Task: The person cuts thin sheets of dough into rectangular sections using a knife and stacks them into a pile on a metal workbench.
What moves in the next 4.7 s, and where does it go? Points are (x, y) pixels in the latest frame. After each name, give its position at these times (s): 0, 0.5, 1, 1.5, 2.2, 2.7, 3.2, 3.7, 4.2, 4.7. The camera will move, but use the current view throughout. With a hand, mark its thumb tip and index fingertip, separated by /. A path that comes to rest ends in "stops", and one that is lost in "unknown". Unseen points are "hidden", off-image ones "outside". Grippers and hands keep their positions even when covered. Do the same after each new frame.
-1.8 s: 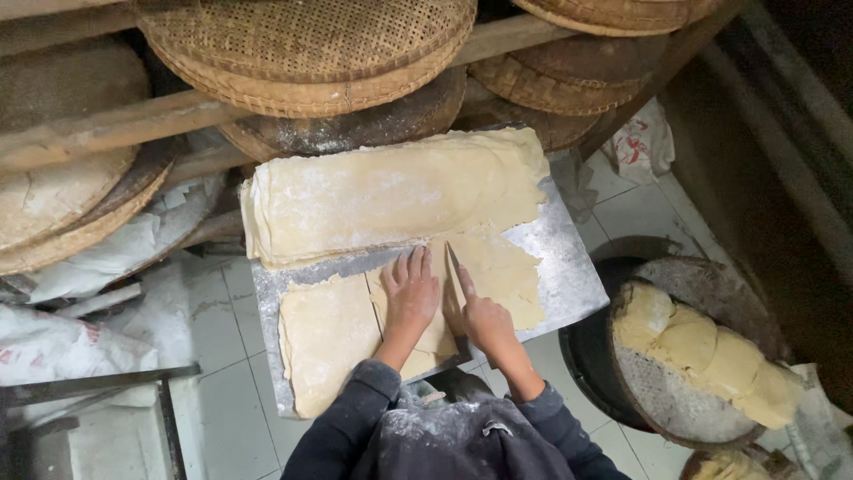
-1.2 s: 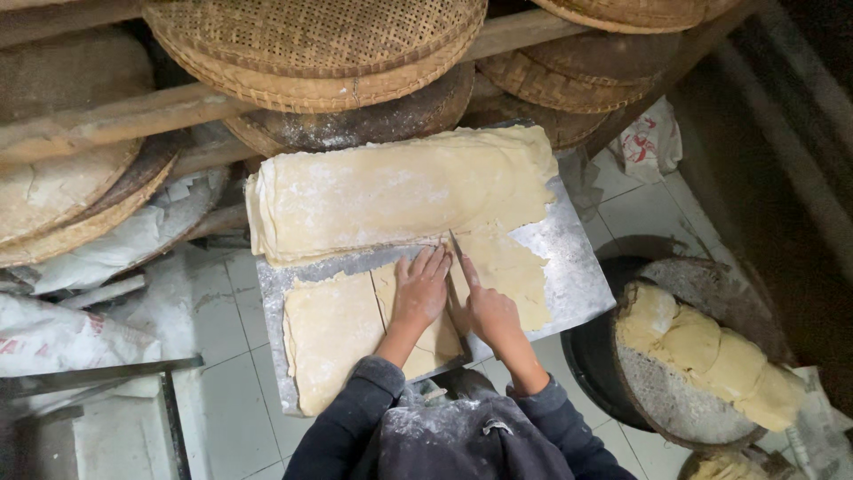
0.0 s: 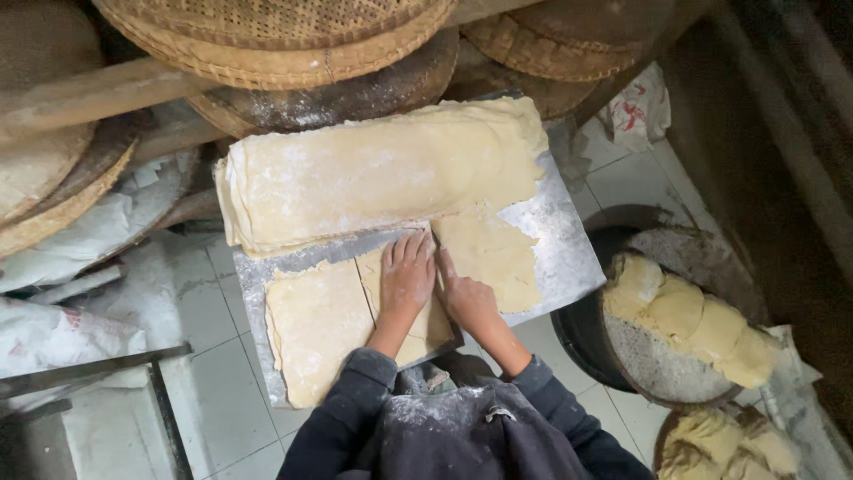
metal knife: (444, 261) (445, 261) (447, 262) (452, 279) (466, 321) (445, 258) (477, 336) (553, 228) (553, 223) (551, 241)
left hand: (432, 259)/(426, 234) (435, 260)/(429, 233) (436, 259)/(427, 230) (437, 260)/(427, 230) (438, 260)/(428, 230) (438, 260)/(429, 229) (440, 258)/(430, 229) (400, 297)/(376, 281) (395, 290)/(372, 275) (460, 276)/(458, 261)
right hand: (445, 285)/(449, 245) (452, 286)/(451, 245) (455, 297)/(453, 253) (461, 315)/(460, 270) (478, 359)/(471, 308) (451, 284)/(450, 244) (492, 392)/(489, 337) (552, 244)/(561, 247) (518, 246)/(533, 228) (469, 234)/(498, 211)

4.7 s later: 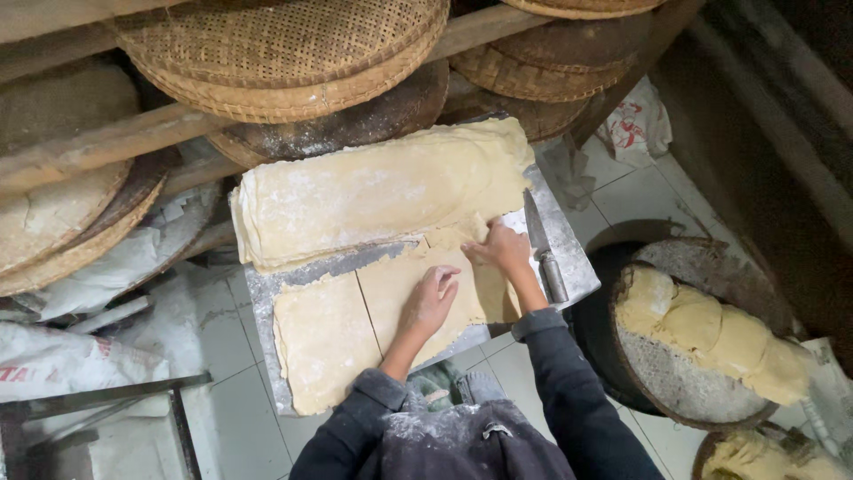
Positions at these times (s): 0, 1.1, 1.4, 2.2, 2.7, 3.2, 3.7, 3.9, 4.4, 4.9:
ragged-edged dough piece: (485, 272) (441, 316) (401, 306) (395, 304) stops
left hand: (456, 287)/(453, 274) (441, 337)/(430, 314) (394, 322)/(379, 318) (389, 322)/(369, 322) (388, 324)/(378, 330) (386, 321)/(370, 296) (396, 306)/(380, 278) (390, 309)/(373, 283) (326, 351)/(283, 359) (318, 337)/(292, 336)
right hand: (464, 248)/(492, 227) (453, 297)/(447, 264) (395, 262)/(400, 245) (412, 333)/(426, 322) (427, 311)/(435, 295) (391, 320)/(389, 285) (413, 295)/(419, 265) (401, 304)/(403, 273) (388, 317)/(389, 283) (390, 318)/(392, 283)

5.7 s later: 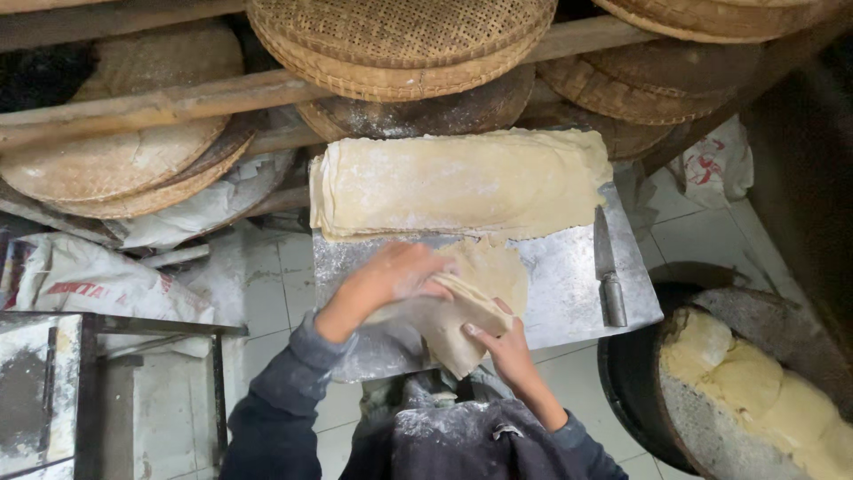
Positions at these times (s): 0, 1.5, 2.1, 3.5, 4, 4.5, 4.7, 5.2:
metal knife: (606, 267) (606, 267) (606, 267) (532, 267) (362, 324) stops
floury rectangular dough piece: (443, 317) (448, 310) (469, 296) (472, 296) (472, 296) (459, 292) stops
left hand: (441, 300)/(448, 267) (404, 289)/(423, 281) (431, 299)/(415, 296) (411, 313)/(403, 295) (376, 320)/(357, 318) (444, 308)/(408, 282) (439, 298)/(406, 289) (450, 298)/(409, 291)
right hand: (468, 330)/(471, 309) (468, 307)/(462, 291) (493, 335)/(488, 332) (531, 312)/(539, 282) (431, 337)/(427, 312) (481, 276)/(508, 264) (486, 274)/(516, 267) (483, 282)/(505, 261)

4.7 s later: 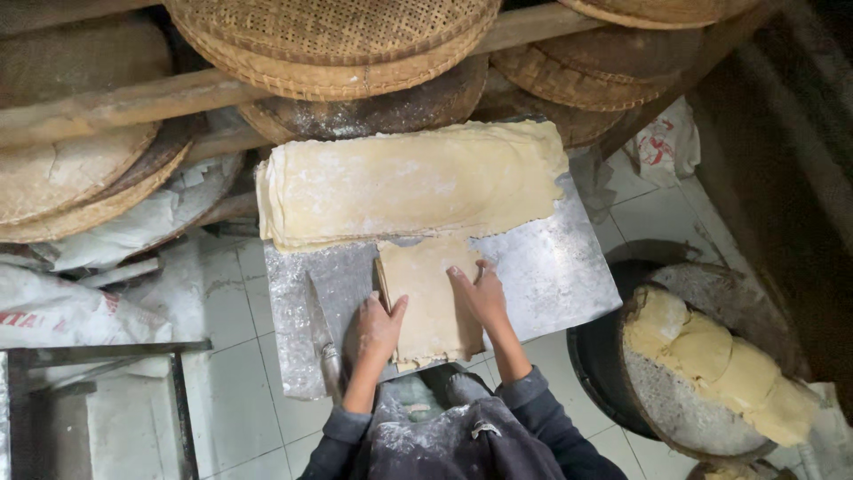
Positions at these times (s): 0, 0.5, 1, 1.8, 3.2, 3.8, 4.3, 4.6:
metal knife: (324, 339) (324, 339) (324, 339) (324, 339) (309, 337) (566, 256) (569, 247) (575, 259)
floury rectangular dough piece: (431, 299) (426, 299) (527, 294) (572, 266) stops
long dough sheet: (412, 183) (412, 183) (412, 183) (412, 183) (417, 178) (412, 181) (431, 165) (454, 154)
left hand: (406, 297)/(372, 290) (417, 297)/(376, 292) (515, 292)/(491, 274) (385, 240)/(379, 232) (300, 187)/(274, 190) (299, 181)/(280, 171) (366, 113)/(354, 110) (430, 69)/(413, 74)
right hand: (452, 270)/(483, 261) (449, 279)/(471, 255) (552, 279)/(570, 264) (552, 246)/(559, 225) (327, 368)/(316, 332) (567, 282)/(580, 256) (552, 279)/(562, 256) (484, 262)/(463, 254)

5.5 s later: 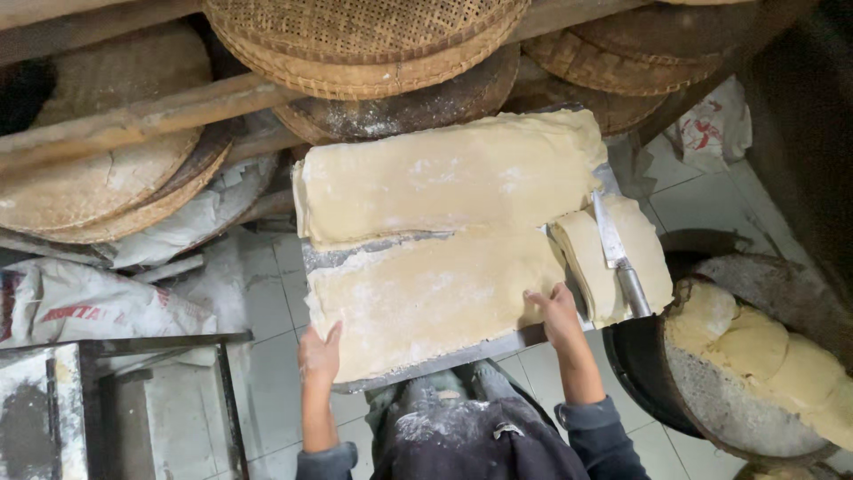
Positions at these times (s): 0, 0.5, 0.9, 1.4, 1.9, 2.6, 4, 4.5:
metal knife: (617, 255) (617, 255) (617, 243) (524, 284) (413, 312) (391, 283) stops
left hand: (339, 320)/(320, 319) (344, 323)/(317, 323) (347, 317)/(329, 324) (347, 314)/(331, 317) (330, 316)/(320, 318) (384, 295)/(380, 264) (383, 291)/(382, 256) (387, 286)/(385, 256)
right hand: (527, 292)/(532, 281) (560, 292)/(571, 290) (614, 266)/(639, 257) (533, 297)/(534, 268) (433, 331)/(424, 281) (409, 314)/(413, 270) (403, 304)/(410, 260) (405, 312)/(411, 266)

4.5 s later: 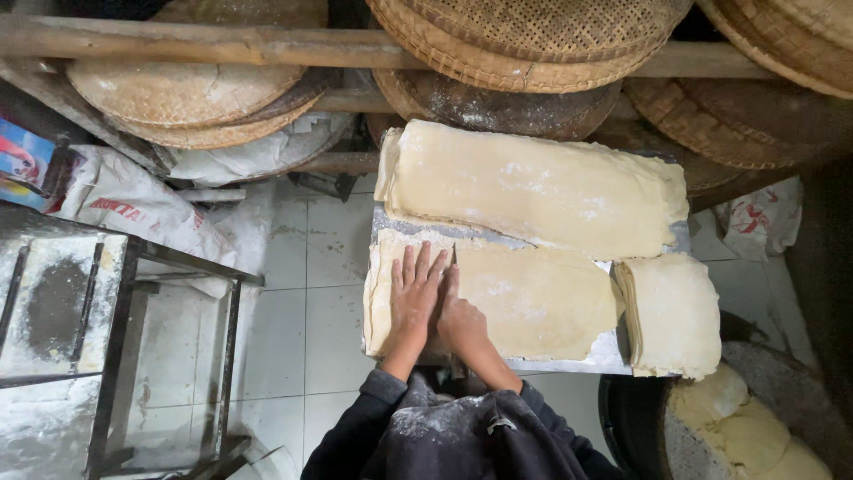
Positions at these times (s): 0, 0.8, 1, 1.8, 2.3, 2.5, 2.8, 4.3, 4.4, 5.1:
metal knife: (454, 277) (451, 312) (453, 329) (457, 385) (476, 361) (470, 323) (456, 312) (466, 376) (466, 376) (535, 306)
left hand: (435, 281)/(442, 251) (443, 279)/(441, 249) (446, 278)/(441, 249) (453, 284)/(440, 252) (441, 282)/(438, 253) (440, 282)/(437, 253) (439, 280)/(437, 252) (444, 285)/(440, 256) (442, 284)/(440, 256) (466, 281)/(457, 249)
right hand: (447, 311)/(464, 268) (448, 346)/(464, 298) (454, 369)/(466, 317) (466, 443)/(470, 377) (480, 414)/(489, 354) (468, 363)/(482, 309) (447, 345)/(466, 295) (485, 438)/(474, 367) (492, 429)/(473, 367) (531, 328)/(544, 284)

